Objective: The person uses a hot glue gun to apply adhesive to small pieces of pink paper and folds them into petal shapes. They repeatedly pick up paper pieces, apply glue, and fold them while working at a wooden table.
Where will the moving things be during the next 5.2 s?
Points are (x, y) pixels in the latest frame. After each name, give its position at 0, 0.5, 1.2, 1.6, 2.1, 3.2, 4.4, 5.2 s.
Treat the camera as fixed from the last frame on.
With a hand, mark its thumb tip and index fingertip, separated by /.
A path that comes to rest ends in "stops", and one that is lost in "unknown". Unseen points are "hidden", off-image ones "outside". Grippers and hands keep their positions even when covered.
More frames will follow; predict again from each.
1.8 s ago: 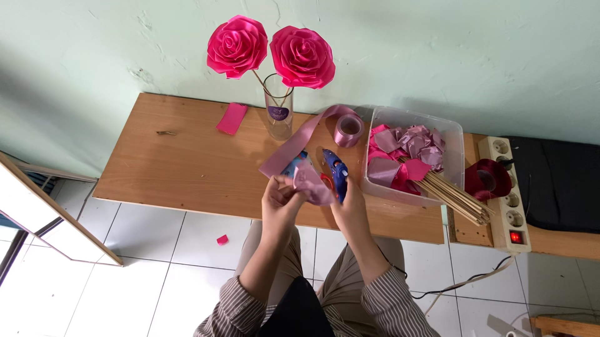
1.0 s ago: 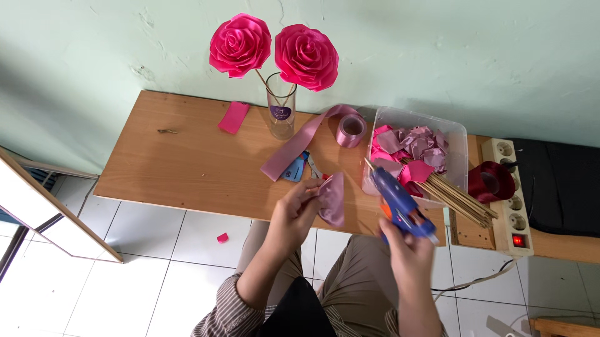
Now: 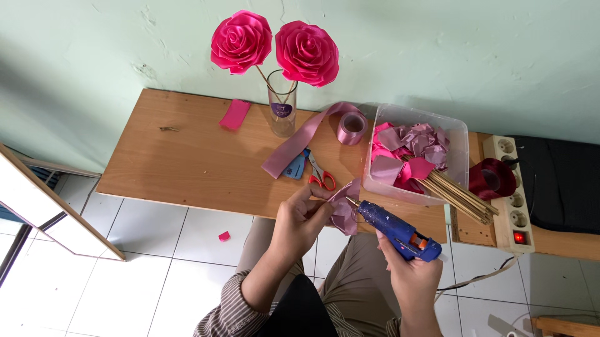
blue hot glue gun: (397, 230) (398, 230) (405, 227) (409, 228) (392, 238) (393, 228) (342, 168) (345, 166)
mauve ribbon piece: (343, 207) (345, 207) (341, 204) (341, 204) (335, 195) (335, 196) (323, 181) (363, 187)
left hand: (332, 206)/(331, 207) (335, 205)/(332, 208) (329, 205)/(327, 205) (328, 203)/(326, 204) (321, 197)/(323, 198) (319, 196)/(318, 197) (313, 181)/(311, 176) (353, 220)/(357, 215)
right hand: (381, 234)/(383, 244) (382, 234)/(385, 249) (390, 231)/(394, 253) (394, 231)/(400, 256) (377, 244)/(387, 247) (383, 235)/(398, 257) (342, 200)/(358, 187) (370, 216)/(390, 187)

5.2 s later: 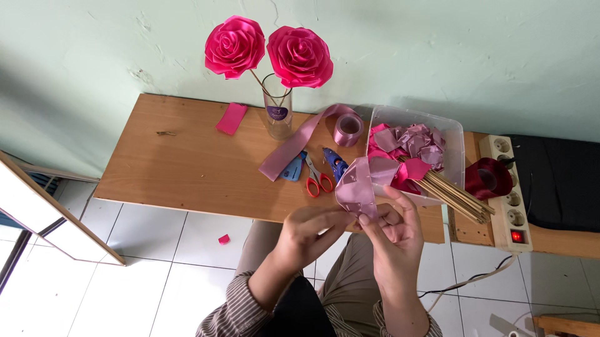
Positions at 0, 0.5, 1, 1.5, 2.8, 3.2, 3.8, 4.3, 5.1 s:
mauve ribbon piece: (356, 189) (354, 194) (353, 197) (361, 199) (363, 196) (366, 222) (360, 209) (367, 203) (376, 206)
left hand: (346, 222)/(350, 217) (348, 224)/(348, 218) (350, 231)/(345, 222) (355, 227)/(350, 222) (351, 214)/(316, 206) (338, 217)/(333, 204) (329, 214)/(329, 197) (348, 225)/(353, 222) (359, 234)/(357, 226)
right hand: (364, 218)/(384, 188) (360, 238)/(384, 203) (366, 233)/(374, 230) (368, 224)/(379, 226) (367, 221)/(390, 198) (420, 224)/(383, 197) (440, 235)/(378, 204) (384, 230)/(390, 207) (371, 231)/(377, 230)

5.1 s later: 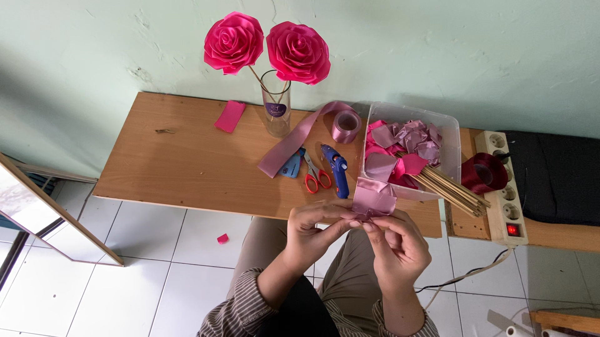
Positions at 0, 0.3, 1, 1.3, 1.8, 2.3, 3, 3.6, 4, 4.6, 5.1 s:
blue hot glue gun: (336, 168) (336, 168) (336, 168) (336, 168) (336, 168) (336, 168) (336, 168) (336, 168) (334, 164) (388, 196) (391, 215)
mauve ribbon piece: (373, 198) (374, 202) (372, 207) (368, 201) (442, 133) (425, 131) stops
mauve ribbon piece: (379, 166) (379, 166) (379, 166) (379, 166) (379, 166) (379, 166) (379, 152) (306, 191) (309, 197) (317, 203) (326, 207)
left hand: (358, 225)/(356, 218) (360, 221)/(350, 213) (356, 212)/(323, 195) (354, 207)/(321, 203) (315, 196)/(294, 168) (307, 188)/(295, 173) (321, 188)/(333, 191) (305, 185)/(305, 181) (314, 195)/(310, 192) (308, 196)/(305, 193) (323, 200)/(321, 196)
right hand: (369, 223)/(374, 222) (370, 221)/(379, 226) (372, 219)/(396, 222) (369, 214)/(392, 217) (440, 146)/(451, 144) (374, 171)/(391, 157) (390, 163)/(387, 161) (342, 190)/(357, 176) (332, 176)/(339, 171) (367, 206)/(373, 203) (376, 219)/(384, 238)

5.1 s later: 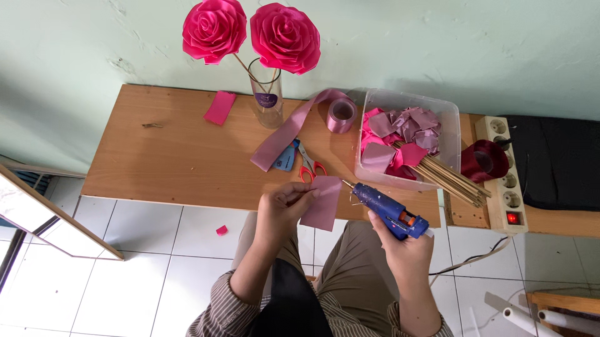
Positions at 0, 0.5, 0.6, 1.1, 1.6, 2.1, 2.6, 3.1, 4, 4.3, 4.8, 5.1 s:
blue hot glue gun: (388, 210) (387, 211) (387, 211) (389, 211) (378, 225) (375, 226) (353, 190) (331, 160) (327, 173) stops
mauve ribbon piece: (321, 202) (320, 205) (320, 204) (320, 198) (308, 186) (309, 186) (300, 181) (296, 180) (333, 203) (348, 197) (361, 201) (363, 201)
left hand: (317, 196)/(315, 191) (316, 197)/(315, 194) (316, 196)/(314, 194) (313, 191)/(306, 196) (296, 183)/(289, 187) (298, 184)/(290, 188) (284, 182)/(282, 178) (280, 180)/(280, 177) (324, 196)/(322, 193) (336, 222)/(325, 188) (353, 249)/(348, 218) (353, 235)/(353, 221)
right hand: (373, 215)/(382, 234) (373, 217)/(382, 236) (373, 216)/(382, 237) (376, 217)/(389, 238) (367, 232)/(379, 248) (367, 233)/(379, 249) (351, 202)/(354, 201) (328, 174)/(337, 165) (351, 226)/(346, 220) (361, 225)/(359, 221) (364, 225)/(369, 219) (365, 222)/(368, 219)

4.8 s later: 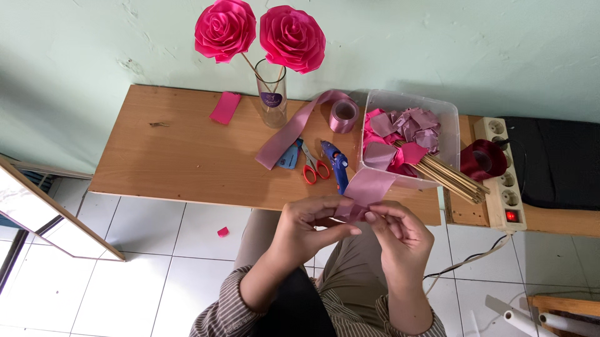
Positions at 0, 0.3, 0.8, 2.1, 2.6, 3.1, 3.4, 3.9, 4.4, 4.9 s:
mauve ribbon piece: (365, 192) (366, 191) (365, 203) (349, 210) (352, 219) (340, 226) stops
left hand: (358, 237)/(352, 207) (357, 223)/(357, 209) (357, 221)/(357, 215) (343, 202)/(343, 200) (348, 209)/(350, 202) (339, 201)/(348, 204) (339, 200)/(346, 210) (340, 199)/(347, 208) (345, 203)/(347, 207) (344, 204)/(349, 205)
right hand: (368, 215)/(372, 210) (368, 213)/(372, 209) (366, 215)/(378, 212) (344, 227)/(344, 215) (371, 212)/(377, 206) (361, 218)/(353, 212) (358, 219)/(348, 214) (364, 221)/(346, 213) (348, 222)/(344, 218) (341, 217)/(340, 223)

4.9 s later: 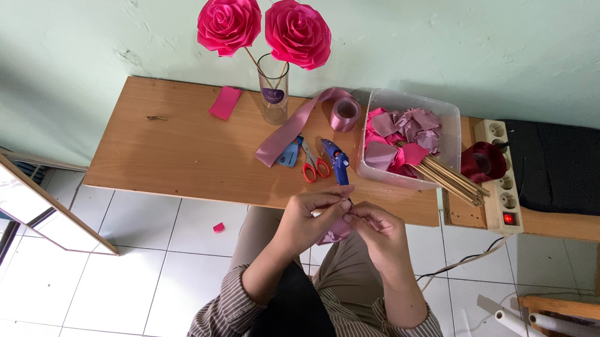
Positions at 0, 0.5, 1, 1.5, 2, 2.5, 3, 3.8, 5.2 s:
blue hot glue gun: (337, 161) (337, 161) (336, 159) (363, 176) (394, 220) (389, 222) (392, 222) (402, 222) (397, 226)
mauve ribbon piece: (337, 226) (338, 186) (318, 179) (327, 186) (331, 191) (337, 196) (341, 196) (342, 198) (332, 185)
left hand: (347, 204)/(352, 205) (335, 193)/(327, 178) (312, 182)/(309, 175) (313, 189)/(319, 178) (318, 192)/(327, 190) (324, 196)/(333, 194) (329, 198)/(339, 190) (326, 197)/(338, 192) (317, 187)/(328, 177)
right hand: (343, 217)/(342, 223) (363, 193)/(355, 189) (328, 170)/(340, 161) (348, 189)/(353, 192) (376, 221)/(382, 243) (372, 226)/(382, 248) (375, 225)/(384, 240) (383, 223)/(392, 246) (382, 228)/(392, 254)

